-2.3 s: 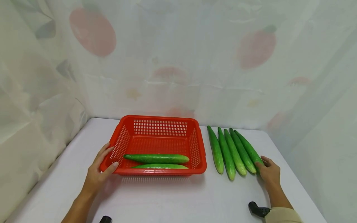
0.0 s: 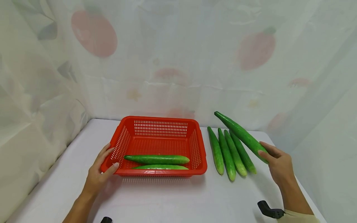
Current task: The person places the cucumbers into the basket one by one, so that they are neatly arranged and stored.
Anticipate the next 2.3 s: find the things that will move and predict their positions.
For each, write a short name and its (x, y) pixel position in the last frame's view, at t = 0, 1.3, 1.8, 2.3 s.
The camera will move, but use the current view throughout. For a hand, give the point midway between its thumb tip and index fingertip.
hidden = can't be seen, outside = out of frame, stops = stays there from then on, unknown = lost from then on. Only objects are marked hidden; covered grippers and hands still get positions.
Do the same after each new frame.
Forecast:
green cucumber: (242, 134) (209, 130) (194, 131) (180, 133)
right hand: (256, 147) (227, 139) (212, 138) (197, 138)

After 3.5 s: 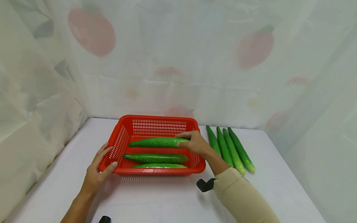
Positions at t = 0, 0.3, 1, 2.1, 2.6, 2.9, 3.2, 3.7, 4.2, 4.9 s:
right hand: (172, 142) (169, 143) (167, 146) (168, 144) (169, 139) (174, 136) (181, 134) (197, 135) (217, 137) (245, 138)

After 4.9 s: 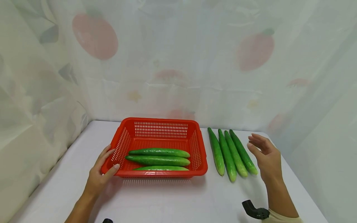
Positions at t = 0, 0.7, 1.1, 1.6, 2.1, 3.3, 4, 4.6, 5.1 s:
green cucumber: (243, 152) (243, 152) (243, 152) (243, 152) (243, 152) (245, 151) (251, 150) (253, 145) (247, 139)
right hand: (247, 140) (252, 146) (252, 150) (249, 154) (248, 158) (254, 159) (260, 159) (264, 155) (260, 149)

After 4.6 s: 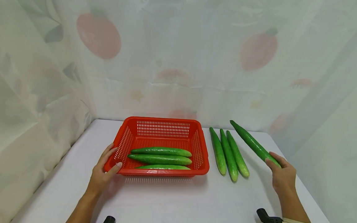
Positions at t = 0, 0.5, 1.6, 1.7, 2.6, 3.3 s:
green cucumber: (255, 145) (249, 139) (219, 131) (216, 131) (186, 132) (172, 129)
right hand: (266, 156) (262, 149) (236, 142) (233, 141) (202, 137) (188, 131)

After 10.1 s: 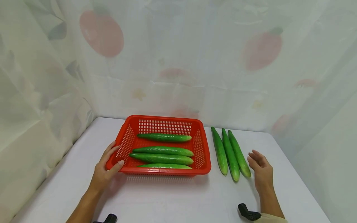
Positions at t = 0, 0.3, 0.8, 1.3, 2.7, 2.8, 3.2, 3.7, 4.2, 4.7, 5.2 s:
green cucumber: (239, 154) (239, 154) (239, 154) (239, 153) (248, 143) (247, 139) (233, 133) (217, 129) (202, 128) (189, 125) (174, 126)
right hand: (248, 154) (246, 156) (241, 161) (241, 162) (259, 154) (259, 151) (248, 143) (234, 138) (218, 134) (204, 129) (189, 128)

